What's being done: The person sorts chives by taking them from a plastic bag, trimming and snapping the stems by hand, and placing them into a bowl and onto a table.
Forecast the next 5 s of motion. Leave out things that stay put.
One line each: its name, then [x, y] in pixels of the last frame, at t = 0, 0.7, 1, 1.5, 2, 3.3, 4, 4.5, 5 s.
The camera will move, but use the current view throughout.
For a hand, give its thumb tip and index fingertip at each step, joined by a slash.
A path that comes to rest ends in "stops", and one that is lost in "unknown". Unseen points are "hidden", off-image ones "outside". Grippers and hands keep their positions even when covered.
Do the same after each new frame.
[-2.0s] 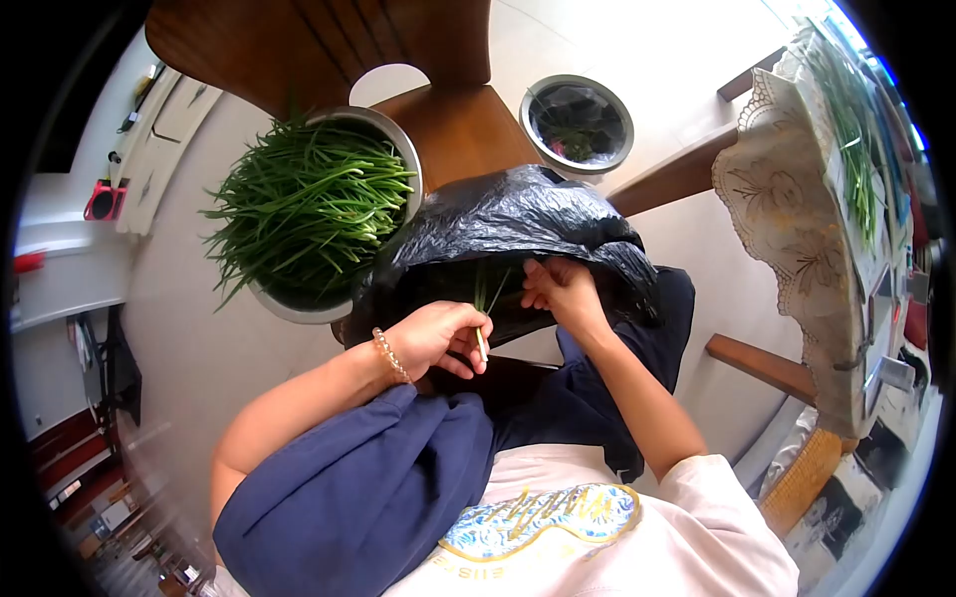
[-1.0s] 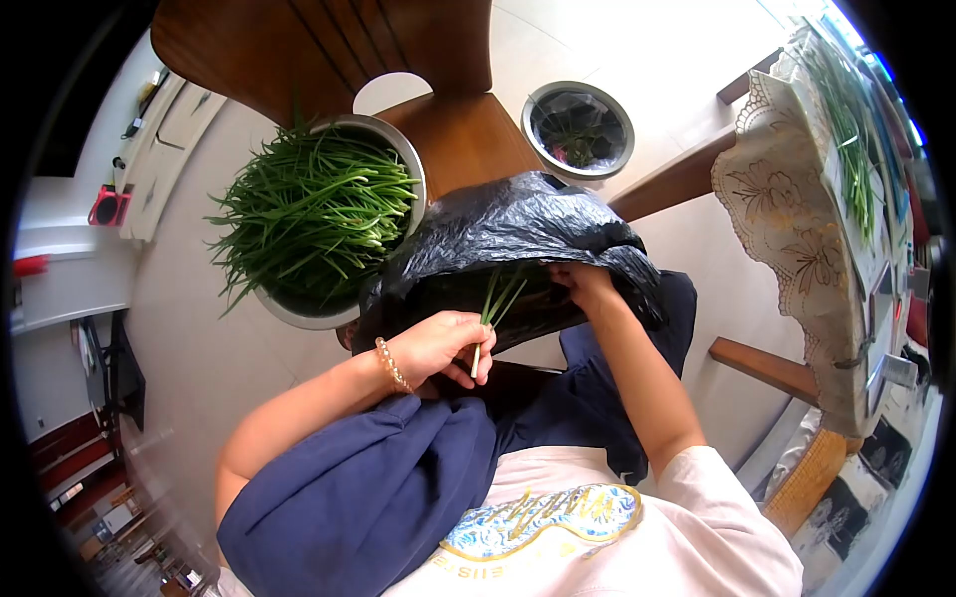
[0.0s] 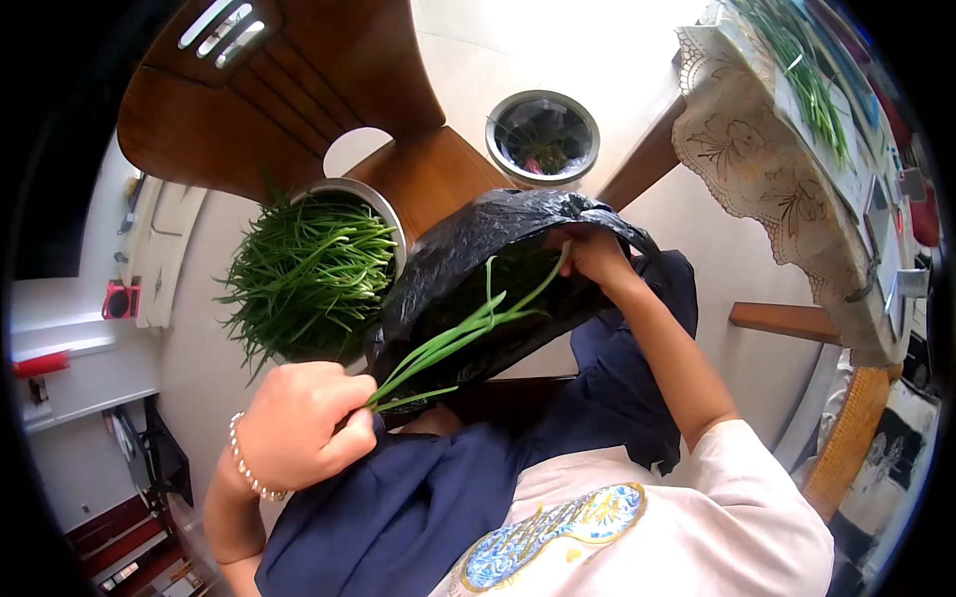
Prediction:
black plastic bag: [500, 276] [500, 276] [500, 276] [506, 271] [477, 245] [491, 283] [482, 274] stops
green chive stalk: [456, 336] [167, 213] hidden hidden hidden hidden hidden hidden hidden
left hand: [361, 416]/[341, 416] [164, 351]/[166, 377] [277, 285]/[303, 285] [453, 390]/[446, 340] [392, 376]/[373, 329] [450, 304]/[435, 263] [487, 314]/[479, 302] [477, 313]/[489, 325] [477, 313]/[487, 320]
right hand: [559, 244]/[551, 246] [521, 286]/[508, 288] [528, 295]/[510, 291] [498, 213]/[496, 196] [540, 257]/[516, 225] [510, 237]/[495, 227] [524, 247]/[523, 244] [517, 307]/[518, 303] [512, 265]/[526, 276]

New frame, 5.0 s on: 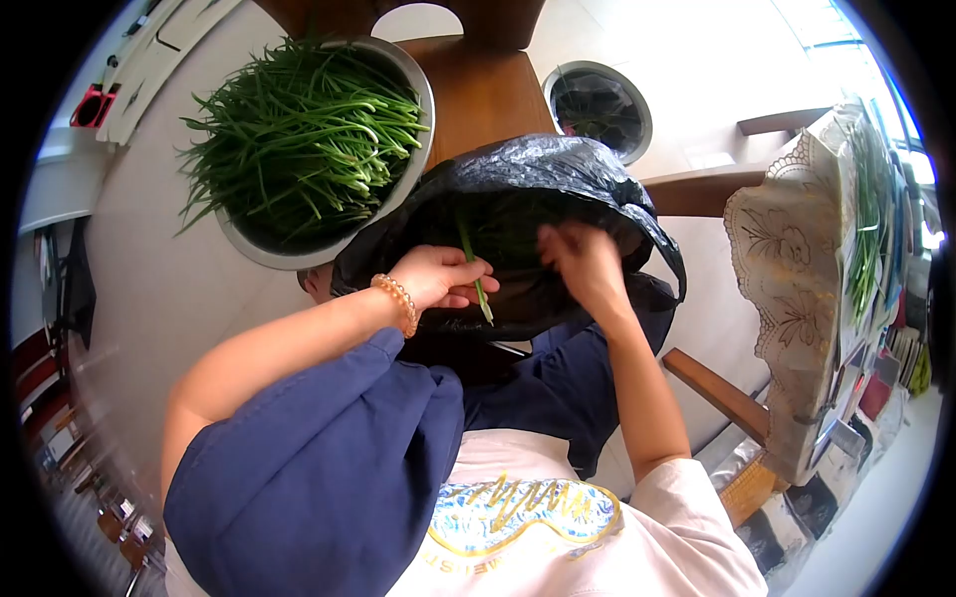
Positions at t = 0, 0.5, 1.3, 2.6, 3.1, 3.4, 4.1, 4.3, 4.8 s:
black plastic bag: [511, 231] [511, 231] [511, 231] [522, 225] [535, 231] stops
green chive stalk: [472, 266] [493, 270] [546, 280] hidden hidden hidden hidden hidden hidden
left hand: [486, 264]/[488, 274] [469, 280]/[486, 289] [561, 339]/[546, 350] [431, 214]/[448, 156] [519, 292]/[507, 281] [503, 275]/[491, 295] [493, 254]/[481, 247] [508, 272]/[503, 279] [457, 308]/[446, 313]
right hand: [543, 231]/[547, 248] [498, 285]/[487, 296] [539, 260]/[535, 253] [554, 238]/[550, 212] [533, 246]/[521, 246] [516, 267]/[506, 262] [542, 239]/[529, 232] [515, 253]/[500, 246] [594, 201]/[594, 190]

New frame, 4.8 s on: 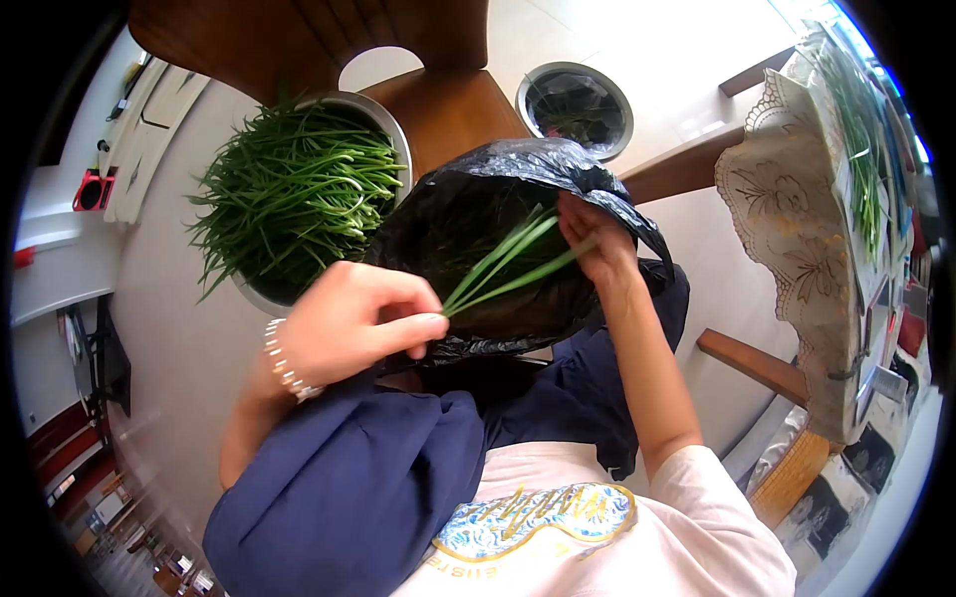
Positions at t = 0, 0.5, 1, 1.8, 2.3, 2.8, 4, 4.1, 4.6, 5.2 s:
green chive stalk: [500, 266] [386, 205] [417, 236] [422, 243] [432, 265] [371, 229] hidden hidden hidden hidden
green chive stalk: hidden hidden hidden hidden hidden hidden hidden hidden [513, 239] [476, 264]
left hand: [438, 329]/[432, 335] [310, 286]/[306, 287] [319, 311]/[315, 302] [312, 327]/[302, 313] [309, 351]/[304, 339] [271, 313]/[269, 312] [462, 313]/[460, 287] [459, 311]/[462, 280] [494, 302]/[489, 292] [484, 270]/[486, 284]
right hand: [576, 199]/[575, 189] [533, 241]/[523, 236] [557, 237]/[558, 212] [542, 246]/[540, 231] [542, 169]/[534, 151] [648, 148]/[620, 159] [553, 220]/[550, 214] [538, 216]/[535, 204] [520, 221]/[513, 216] [489, 249]/[477, 237]

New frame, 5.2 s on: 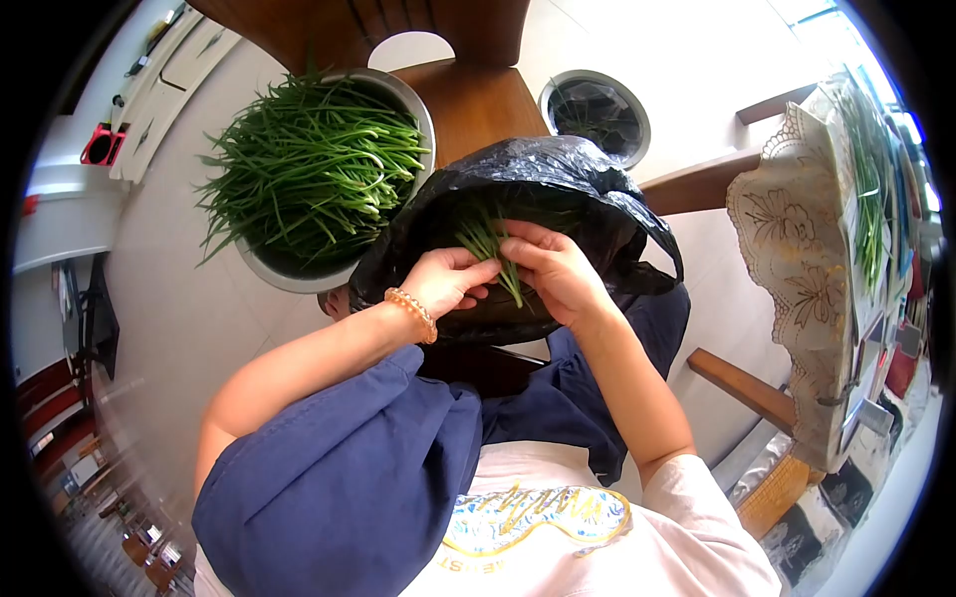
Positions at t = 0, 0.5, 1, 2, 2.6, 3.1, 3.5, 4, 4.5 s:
green chive stalk: [493, 254] [492, 257] [485, 249] [472, 250] [473, 250] [502, 274] [503, 282] [512, 287] [518, 261]
left hand: [501, 260]/[499, 275] [494, 255]/[492, 268] [481, 247]/[480, 259] [491, 261]/[486, 269] [488, 266]/[489, 262] [511, 324]/[520, 316] [505, 322]/[517, 311] [493, 330]/[504, 330] [506, 341]/[520, 321]
right hand: [508, 240]/[496, 228] [520, 239]/[509, 236] [521, 280]/[517, 285] [492, 286]/[500, 291] [497, 286]/[496, 295] [521, 279]/[511, 282] [540, 261]/[531, 269] [581, 240]/[566, 249] [568, 293]/[561, 283]

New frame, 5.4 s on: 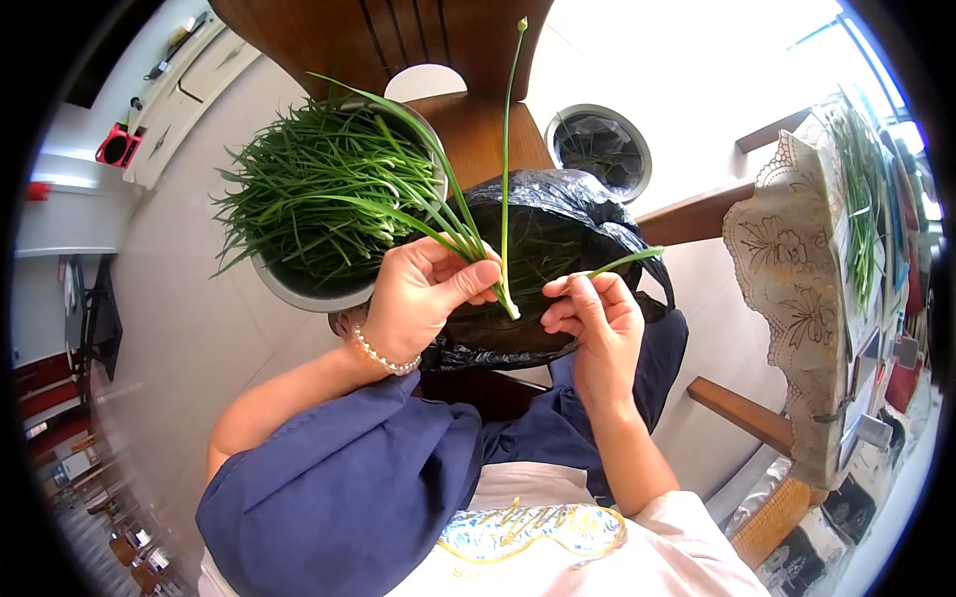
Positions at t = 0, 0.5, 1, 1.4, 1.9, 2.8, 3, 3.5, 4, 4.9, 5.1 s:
green chive stalk: [456, 231] [490, 238] [500, 244] [490, 241] [492, 241] [270, 156] hidden hidden hidden hidden hidden
chive flower stem with bud: [506, 157] [535, 186] [550, 218] [528, 184] [541, 200] [697, 232] [815, 239] [892, 265] hidden hidden hidden
green chive stalk: hidden hidden hidden hidden hidden hidden hidden hidden hidden [523, 263] [492, 278]
left hand: [493, 265]/[495, 257] [510, 293]/[518, 287] [511, 304]/[516, 297] [511, 292]/[519, 285] [511, 296]/[509, 298] [314, 145]/[326, 139] [332, 184]/[342, 195] [468, 237]/[472, 258] [494, 326]/[501, 287] [516, 272]/[523, 312] [507, 286]/[507, 316]
right hand: [574, 284]/[569, 291] [528, 310]/[521, 306] [539, 290]/[527, 295] [524, 302]/[521, 303] [517, 310]/[524, 303] [670, 278]/[663, 267] [776, 285]/[780, 277] [876, 305]/[888, 297] [577, 272]/[569, 259] [547, 312]/[549, 300] [521, 333]/[523, 310]

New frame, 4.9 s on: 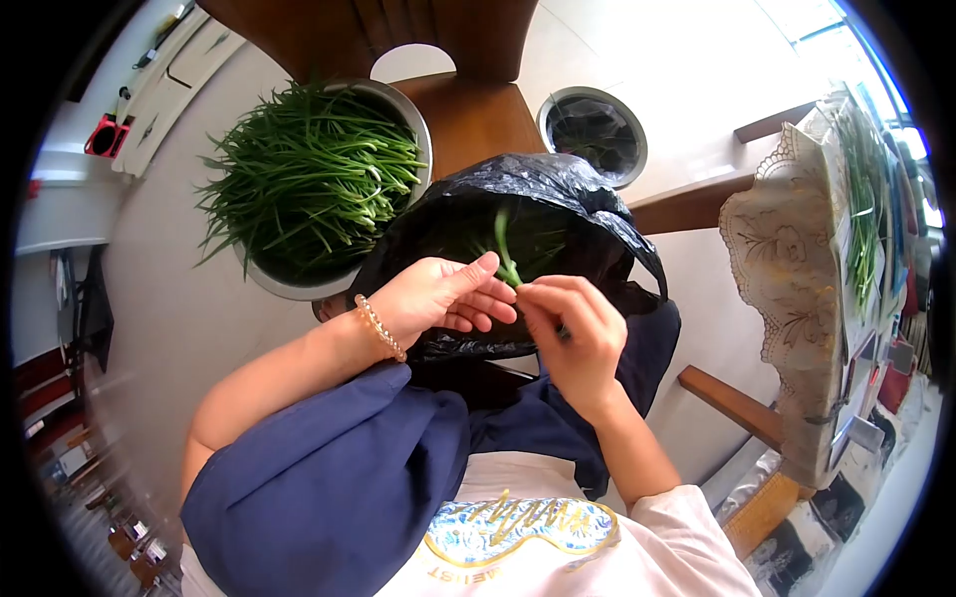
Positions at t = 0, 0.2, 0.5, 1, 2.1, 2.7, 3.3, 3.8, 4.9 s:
green chive stalk: [505, 254] [472, 269] [475, 285] [482, 288] [484, 286] hidden hidden hidden hidden
left hand: [497, 262]/[506, 303] [488, 277]/[489, 308] [486, 299]/[489, 322] [491, 322]/[489, 328] [469, 353]/[471, 336] [338, 178]/[350, 194] [460, 322]/[456, 282] [465, 308]/[460, 280] [468, 277]/[474, 286]
right hand: [530, 305]/[532, 293] [501, 327]/[503, 304] [530, 291]/[514, 294] [519, 315]/[506, 313] [537, 297]/[521, 297] [525, 303]/[532, 302] [562, 247]/[560, 235] [555, 235]/[555, 233] [505, 286]/[498, 274]

